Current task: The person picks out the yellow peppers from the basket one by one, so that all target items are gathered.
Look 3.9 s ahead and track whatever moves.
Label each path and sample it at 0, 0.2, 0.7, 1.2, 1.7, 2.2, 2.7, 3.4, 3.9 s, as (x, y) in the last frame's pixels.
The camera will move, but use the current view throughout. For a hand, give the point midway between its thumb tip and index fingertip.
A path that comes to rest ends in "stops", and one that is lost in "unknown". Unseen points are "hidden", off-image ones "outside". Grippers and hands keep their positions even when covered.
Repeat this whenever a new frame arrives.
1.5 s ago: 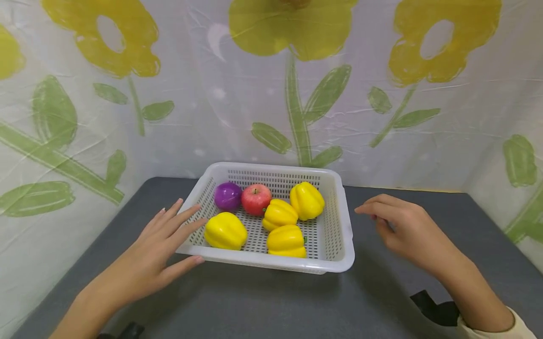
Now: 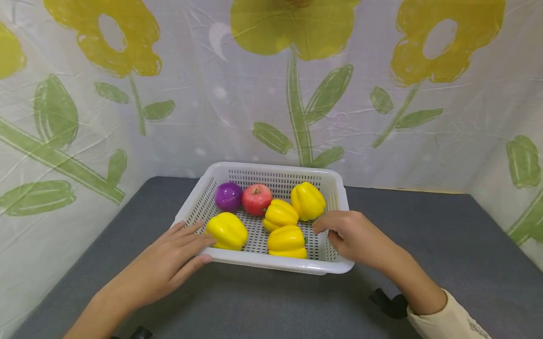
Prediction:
yellow bell pepper: (287, 242) (287, 242) (287, 242) (286, 243) (288, 243) (291, 243) (293, 240) (298, 236) (298, 234)
right hand: (316, 232) (302, 237) (289, 243) (283, 242) (287, 241) (286, 243) (286, 238) (285, 234) (285, 232)

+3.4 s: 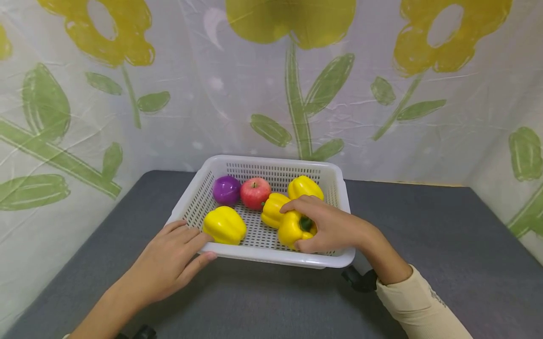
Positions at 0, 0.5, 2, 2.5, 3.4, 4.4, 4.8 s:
yellow bell pepper: (297, 231) (297, 229) (333, 195) (343, 189) (356, 181) (362, 175) (365, 175)
right hand: (284, 228) (284, 227) (322, 193) (335, 185) (352, 174) (360, 168) (362, 167)

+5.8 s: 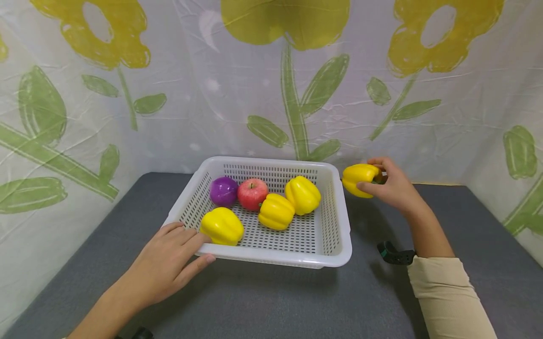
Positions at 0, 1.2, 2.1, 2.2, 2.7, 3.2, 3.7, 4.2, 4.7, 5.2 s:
yellow bell pepper: (361, 180) (359, 191) stops
right hand: (358, 174) (354, 184) (353, 188) (353, 189) (353, 189) (352, 190) (352, 189) (354, 189) stops

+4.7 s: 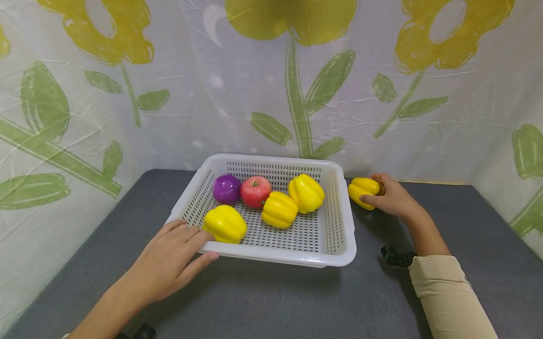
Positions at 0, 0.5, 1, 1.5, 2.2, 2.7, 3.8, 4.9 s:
right hand: (361, 187) (361, 185) (359, 183) (353, 177) (335, 162) (313, 160) (252, 198) (229, 235)

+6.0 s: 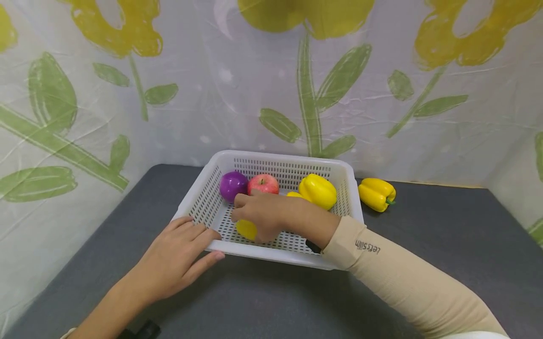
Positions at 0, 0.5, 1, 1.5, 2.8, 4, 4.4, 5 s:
yellow bell pepper: (254, 223) (274, 235) (276, 234) (276, 233) (296, 223) (335, 216) (351, 215) (369, 211)
yellow bell pepper: (296, 207) (302, 213) (309, 219) stops
right hand: (239, 233) (257, 247) (260, 245) (261, 240) (283, 230) (320, 220) (334, 215) (352, 209)

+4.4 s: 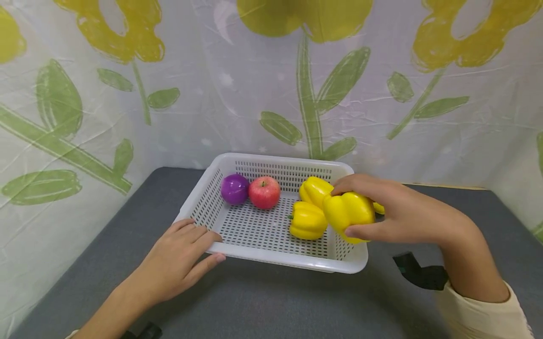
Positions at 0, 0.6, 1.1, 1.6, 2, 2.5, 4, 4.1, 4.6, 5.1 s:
yellow bell pepper: (350, 217) (368, 212) (388, 203) (413, 195) (425, 195) (428, 200) (419, 216) stops
right hand: (334, 217) (352, 210) (373, 202) (397, 190) (410, 188) (412, 192) (407, 203) (408, 202) (405, 197) (385, 190)

